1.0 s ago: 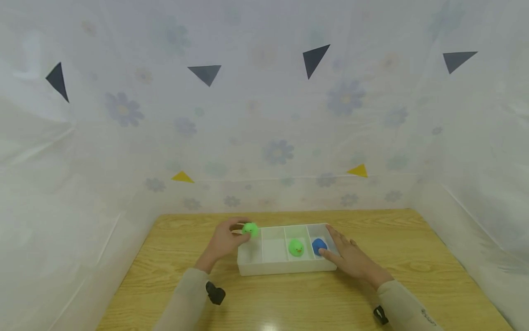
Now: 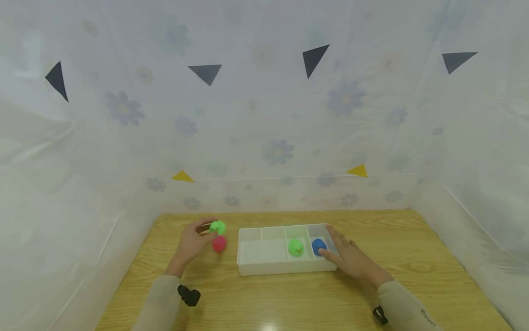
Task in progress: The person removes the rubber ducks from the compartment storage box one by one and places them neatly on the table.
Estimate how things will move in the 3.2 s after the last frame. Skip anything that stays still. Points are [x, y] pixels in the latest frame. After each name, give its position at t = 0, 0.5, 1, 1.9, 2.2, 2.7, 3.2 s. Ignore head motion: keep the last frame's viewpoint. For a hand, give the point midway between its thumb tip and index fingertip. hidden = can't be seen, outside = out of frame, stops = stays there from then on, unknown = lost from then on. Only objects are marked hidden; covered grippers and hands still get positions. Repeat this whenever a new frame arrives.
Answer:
green rubber duck: [217, 227] [210, 233] [204, 235] [202, 241] stops
left hand: [220, 227] [212, 231] [206, 234] [205, 240] [204, 241] [204, 241] [215, 227]

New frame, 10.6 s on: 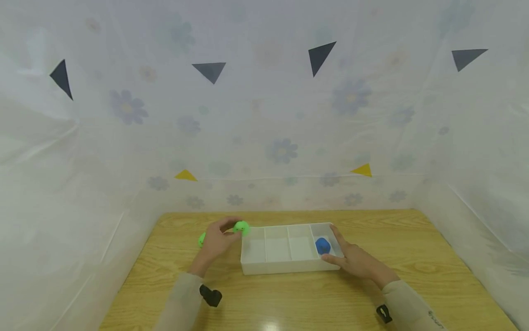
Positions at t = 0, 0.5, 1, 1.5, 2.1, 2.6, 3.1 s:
green rubber duck: [241, 228] [221, 227] [206, 228] [195, 231] [190, 236] stops
left hand: [244, 226] [223, 226] [208, 227] [196, 229] [191, 234] stops

